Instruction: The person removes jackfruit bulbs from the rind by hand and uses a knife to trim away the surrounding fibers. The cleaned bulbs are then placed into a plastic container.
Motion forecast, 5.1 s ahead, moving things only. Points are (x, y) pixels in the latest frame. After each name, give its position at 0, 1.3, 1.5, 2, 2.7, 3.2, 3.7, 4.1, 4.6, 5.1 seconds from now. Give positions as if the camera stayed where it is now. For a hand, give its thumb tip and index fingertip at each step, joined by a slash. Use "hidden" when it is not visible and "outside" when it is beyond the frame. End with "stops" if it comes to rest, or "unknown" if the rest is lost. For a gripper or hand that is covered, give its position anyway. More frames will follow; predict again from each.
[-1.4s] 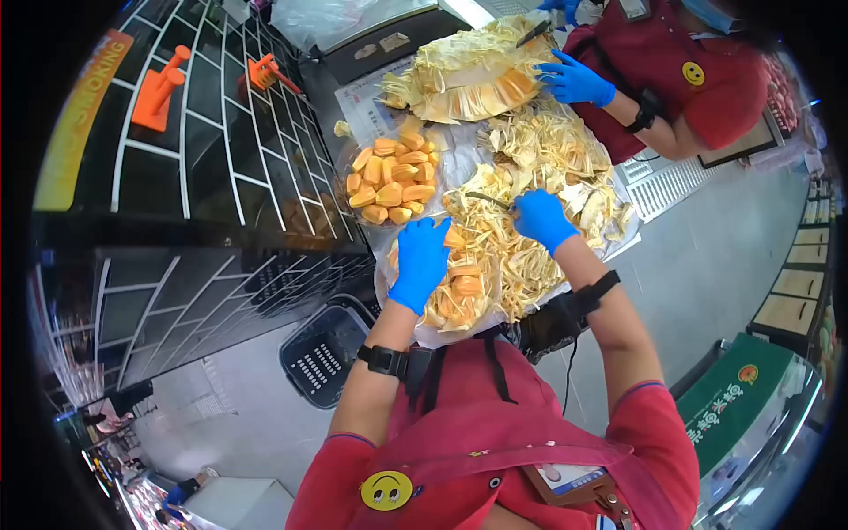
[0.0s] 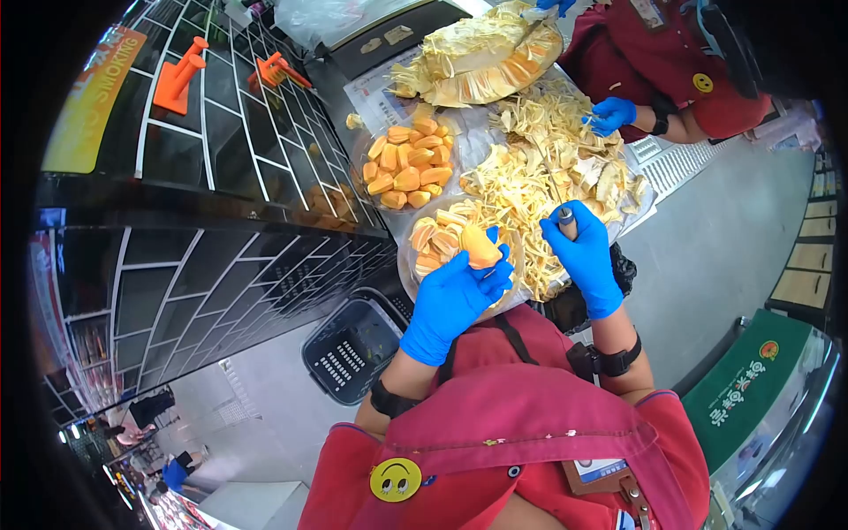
curved knife: (559, 201) (499, 242) (512, 211) (491, 258) (534, 216) (534, 211) (484, 213) (517, 206) (477, 235) (488, 214)
orange jackfruit bulb: (480, 246) (483, 257) (476, 251) (478, 264) (487, 268) (486, 254) (389, 184) hidden hidden hidden
orange jackfruit bulb: hidden hidden hidden hidden hidden hidden hidden (493, 239) (392, 173) hidden
left hand: (463, 257)/(492, 238) (469, 258)/(487, 263) (461, 248)/(484, 244) (477, 269)/(480, 239) (487, 284)/(482, 233) (490, 272)/(474, 217) (396, 182)/(397, 180) (474, 252)/(488, 242) (400, 172)/(385, 156) (429, 273)/(433, 260)
right hand: (543, 226)/(548, 217) (490, 271)/(491, 235) (511, 258)/(510, 218) (519, 289)/(510, 243) (547, 242)/(548, 226) (527, 242)/(533, 233) (495, 242)/(501, 222) (507, 239)/(489, 218) (473, 260)/(480, 245) (478, 249)/(481, 243)

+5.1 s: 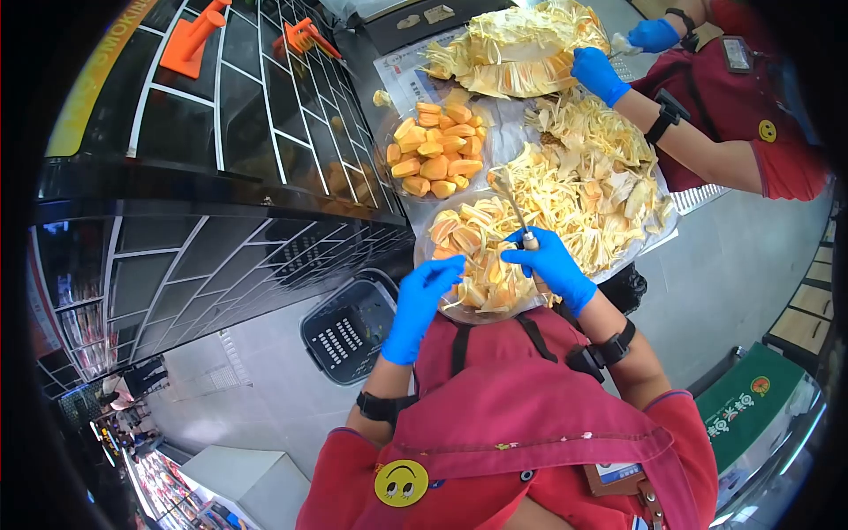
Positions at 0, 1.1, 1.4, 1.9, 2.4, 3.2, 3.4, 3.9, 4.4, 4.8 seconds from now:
curved knife: (519, 219) (523, 234) (554, 222) (507, 270) (501, 263) (557, 225) (508, 245) (501, 231) (521, 223) (517, 221)
orange jackfruit bulb: hidden (509, 273) (495, 272) (494, 266) (497, 281) (453, 207) (428, 148) hidden hidden hidden
left hand: (450, 274)/(455, 260) (512, 294)/(502, 263) (501, 283)/(499, 256) (499, 278)/(492, 251) (504, 289)/(497, 262) (440, 203)/(445, 189) (417, 157)/(418, 147) (472, 269)/(471, 247) (495, 276)/(493, 253) (500, 285)/(495, 246)
right hand: (504, 255)/(507, 248) (515, 280)/(516, 268) (532, 263)/(531, 257) (536, 284)/(533, 234) (525, 290)/(515, 253) (554, 237)/(563, 224) (499, 261)/(505, 249) (499, 260)/(507, 247) (510, 267)/(512, 255) (507, 266)/(510, 247)

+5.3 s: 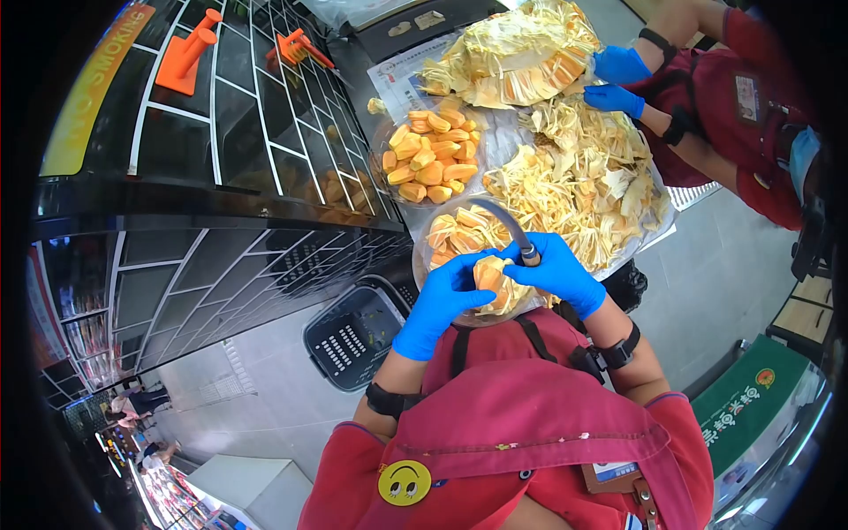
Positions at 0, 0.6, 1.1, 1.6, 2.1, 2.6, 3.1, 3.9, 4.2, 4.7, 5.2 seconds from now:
curved knife: (513, 227) (538, 246) (515, 239) (504, 263) (533, 226) (507, 261) (554, 215) (526, 254) (528, 241) (527, 242) (555, 217)
orange jackfruit bulb: (489, 274) (489, 257) (495, 268) (498, 271) (488, 250) (498, 272) (493, 261) (495, 256) stops
left hand: (493, 298)/(488, 255) (485, 266)/(489, 242) (496, 277)/(495, 248) (483, 258)/(486, 249) (497, 263)/(486, 242) (507, 293)/(499, 253) (499, 278)/(489, 235) (494, 257)/(495, 225) (497, 259)/(494, 230) (499, 260)/(495, 232) (504, 263)/(502, 232)
right hand: (506, 273)/(504, 263) (514, 273)/(524, 248) (512, 284)/(514, 276) (511, 286)/(512, 261) (518, 264)/(513, 247) (518, 274)/(516, 258) (532, 246)/(530, 234) (515, 287)/(520, 260) (521, 278)/(522, 263) (519, 283)/(526, 266) (538, 261)/(534, 252)

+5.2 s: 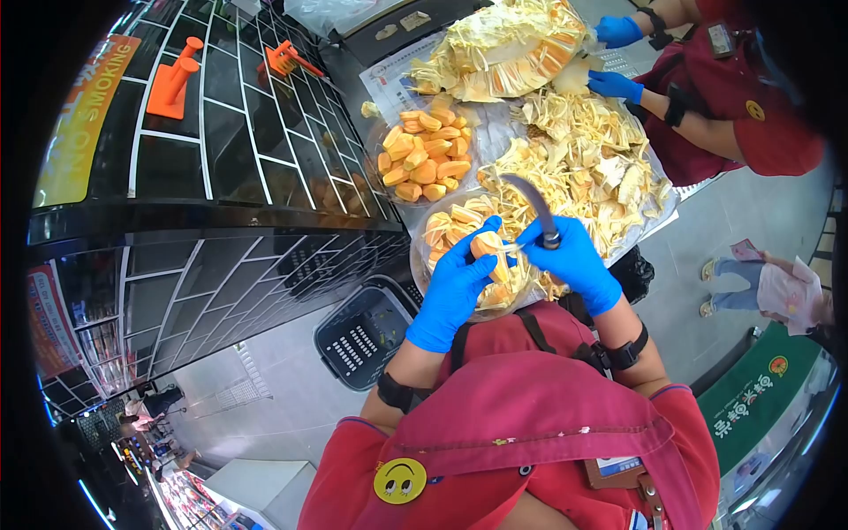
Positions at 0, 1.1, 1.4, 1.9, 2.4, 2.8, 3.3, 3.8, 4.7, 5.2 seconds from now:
curved knife: (541, 208) (516, 245) (555, 205) (518, 224) (530, 238) (592, 183) (485, 240) (489, 236) (498, 244) (557, 195)
orange jackfruit bulb: (489, 252) (488, 250) (491, 266) (489, 252) (493, 252) (474, 238) (465, 230) (465, 233) (483, 242) (482, 241)
left hand: (491, 257)/(490, 226) (491, 262)/(492, 224) (493, 273)/(494, 231) (487, 262)/(489, 222) (497, 270)/(488, 219) (466, 248)/(469, 213) (449, 240)/(466, 219) (456, 245)/(458, 215) (492, 261)/(475, 211) (472, 249)/(470, 208)
right hand: (526, 253)/(522, 245) (505, 278)/(509, 253) (542, 231)/(545, 224) (510, 256)/(511, 243) (509, 252)/(512, 240) (561, 212)/(566, 210) (504, 269)/(499, 216) (505, 267)/(498, 219) (502, 265)/(500, 243) (548, 218)/(550, 214)

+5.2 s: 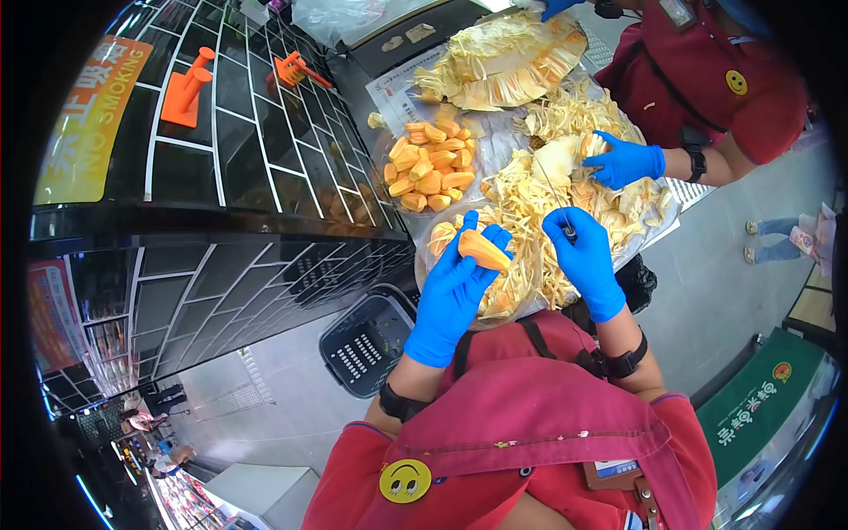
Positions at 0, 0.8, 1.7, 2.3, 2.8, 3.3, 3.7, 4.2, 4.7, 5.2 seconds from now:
curved knife: (556, 205) (539, 226) (536, 219) (544, 222) (553, 222) (548, 221) (527, 189) (460, 143) (526, 160) (560, 202)
orange jackfruit bulb: (484, 250) (434, 140) hidden hidden hidden hidden hidden hidden hidden hidden
left hand: (474, 257)/(472, 218) (444, 175)/(461, 168) (448, 182)/(453, 183) (453, 179)/(455, 176) (450, 181)/(464, 168) (446, 179)/(450, 167) (445, 177)/(443, 167) (449, 163)/(443, 159) (415, 162)/(401, 158) (454, 248)/(445, 227)
right hand: (548, 227)/(550, 223) (547, 243)/(551, 237) (544, 238)/(551, 235) (549, 238)/(556, 237) (557, 240)/(564, 239) (554, 237)/(559, 236) (525, 200)/(534, 202) (449, 165)/(459, 162) (528, 176)/(519, 164) (552, 229)/(558, 219)

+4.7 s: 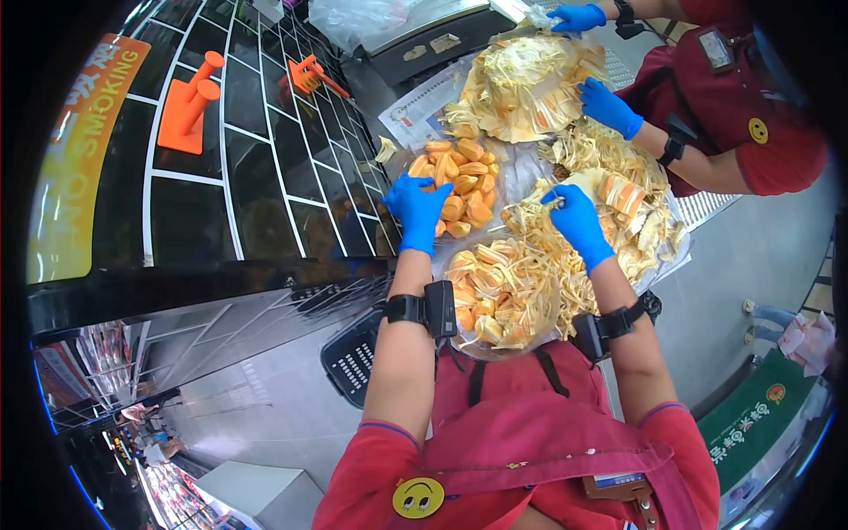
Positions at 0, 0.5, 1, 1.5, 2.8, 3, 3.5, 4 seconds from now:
curved knife: (555, 196) (586, 242) (584, 261) (532, 268) (586, 263) (588, 262) (554, 285) (605, 242)
orange jackfruit bulb: hidden hidden (491, 258) (500, 295) (518, 321) (521, 312) (523, 309) (525, 328)
left hand: (438, 187)/(423, 181) (477, 283)/(469, 262) (486, 274)/(482, 261) (492, 305)/(484, 280) (507, 320)/(524, 294) (513, 313)/(527, 290) (520, 317)/(517, 285) (515, 329)/(533, 298)
right hand: (555, 212)/(547, 200) (576, 270)/(582, 259) (576, 284)/(574, 277) (512, 318)/(515, 296) (564, 298)/(565, 289) (565, 295)/(567, 286) (538, 334)/(540, 310) (585, 270)/(588, 257)

